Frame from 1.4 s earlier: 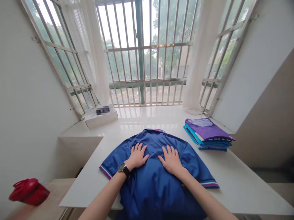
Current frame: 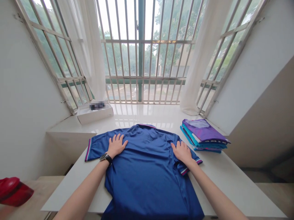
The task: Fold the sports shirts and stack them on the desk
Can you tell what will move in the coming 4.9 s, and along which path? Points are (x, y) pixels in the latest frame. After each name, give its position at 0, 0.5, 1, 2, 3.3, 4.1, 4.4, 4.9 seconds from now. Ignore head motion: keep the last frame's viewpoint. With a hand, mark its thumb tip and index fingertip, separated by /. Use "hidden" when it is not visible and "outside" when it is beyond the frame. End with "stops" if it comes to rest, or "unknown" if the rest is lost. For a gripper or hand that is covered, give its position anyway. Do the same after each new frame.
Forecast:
blue polo sports shirt: (147, 168) (141, 163) (143, 163) (150, 177) (149, 167) stops
left hand: (126, 140)/(122, 135) (118, 140)/(114, 134) (119, 140)/(115, 134) (130, 156)/(125, 145) (139, 133)/(138, 129) (141, 133)/(140, 130) (140, 130)/(140, 130) (143, 136)/(144, 131)
right hand: (172, 144)/(178, 143) (167, 137)/(169, 132) (172, 136)/(173, 132) (165, 158)/(168, 146) (157, 135)/(160, 134) (157, 132)/(156, 136) (156, 134)/(155, 134) (156, 135)/(156, 132)

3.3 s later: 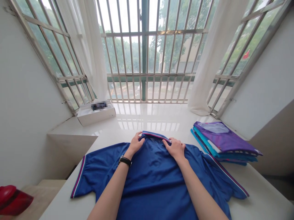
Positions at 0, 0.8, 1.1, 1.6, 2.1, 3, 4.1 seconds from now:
left hand: (143, 138)/(142, 132) (146, 140)/(145, 136) (145, 137)/(145, 136) (149, 143)/(149, 137) (148, 149)/(149, 148) (153, 156)/(153, 147) (152, 154)/(156, 152)
right hand: (164, 141)/(168, 140) (165, 139)/(163, 142) (164, 141)/(162, 139) (164, 143)/(163, 138) (163, 151)/(162, 149) (160, 151)/(160, 143) (160, 143)/(161, 146)

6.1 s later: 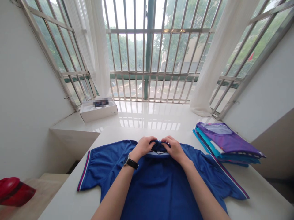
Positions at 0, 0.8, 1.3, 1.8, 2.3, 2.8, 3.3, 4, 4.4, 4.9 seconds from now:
left hand: (155, 143)/(159, 141) (157, 147)/(159, 146) (156, 146)/(156, 147) (157, 146)/(159, 146) (165, 168)/(166, 143) (159, 159)/(162, 151) (156, 150)/(161, 149) (158, 148)/(159, 149) (158, 148)/(158, 149) (161, 150)/(159, 153)
right hand: (163, 143)/(161, 143) (162, 146)/(159, 145) (162, 146)/(160, 148) (161, 146)/(161, 149) (165, 144)/(163, 145) (164, 147)/(161, 146) (163, 145)/(161, 144) (160, 149)/(159, 147) (160, 151)/(163, 155) (160, 149)/(166, 154)

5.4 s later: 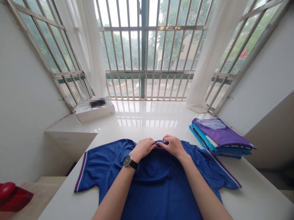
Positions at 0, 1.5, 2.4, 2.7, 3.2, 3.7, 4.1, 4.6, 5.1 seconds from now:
left hand: (156, 146)/(154, 148) (155, 151)/(153, 150) (154, 150)/(153, 150) (154, 150)/(153, 150) (153, 150)/(153, 150) (150, 152)/(151, 146) (147, 152)/(149, 151) (144, 150)/(144, 148) (141, 149)/(140, 150)
right hand: (158, 143)/(165, 146) (160, 145)/(159, 144) (159, 147)/(160, 147) (159, 146)/(161, 147) (159, 144)/(158, 143) (159, 144)/(158, 145) (160, 145)/(157, 146) (161, 144)/(160, 143) (162, 144)/(162, 143)

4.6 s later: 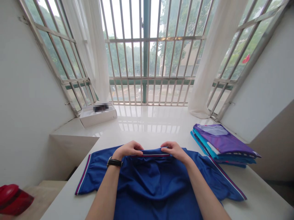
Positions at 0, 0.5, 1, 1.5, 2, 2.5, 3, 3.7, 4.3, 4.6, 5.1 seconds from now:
blue polo sports shirt: (156, 186) (157, 187) (156, 187) (155, 185) (155, 191) (155, 185) (152, 185) (153, 186) (150, 180) (150, 183) (154, 197)
left hand: (144, 155)/(145, 154) (142, 154)/(140, 155) (140, 154)/(139, 154) (142, 139)/(143, 133) (141, 158)/(141, 156) (145, 157)/(138, 144) (145, 154)/(136, 142) (164, 147)/(163, 145) (162, 146)/(159, 138) (163, 149)/(160, 140) (121, 193)/(123, 183)
right hand: (161, 149)/(161, 148) (163, 150)/(163, 149) (165, 147)/(164, 148) (163, 145)/(164, 136) (163, 147)/(162, 139) (145, 151)/(147, 142) (148, 154)/(149, 143) (179, 161)/(174, 154) (193, 165)/(197, 157) (198, 168)/(197, 158) (217, 182)/(211, 173)

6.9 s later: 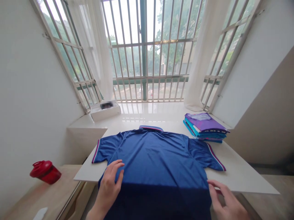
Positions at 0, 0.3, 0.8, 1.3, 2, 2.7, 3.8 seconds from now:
blue polo sports shirt: (153, 166) (152, 165) (147, 154) (148, 158) (147, 162) (144, 157) (143, 158)
left hand: (122, 169)/(123, 163) (136, 144)/(135, 137) (132, 136)/(130, 130) (132, 139)/(132, 133) (157, 145)/(157, 137) (167, 133)/(169, 137) (164, 141)/(165, 133)

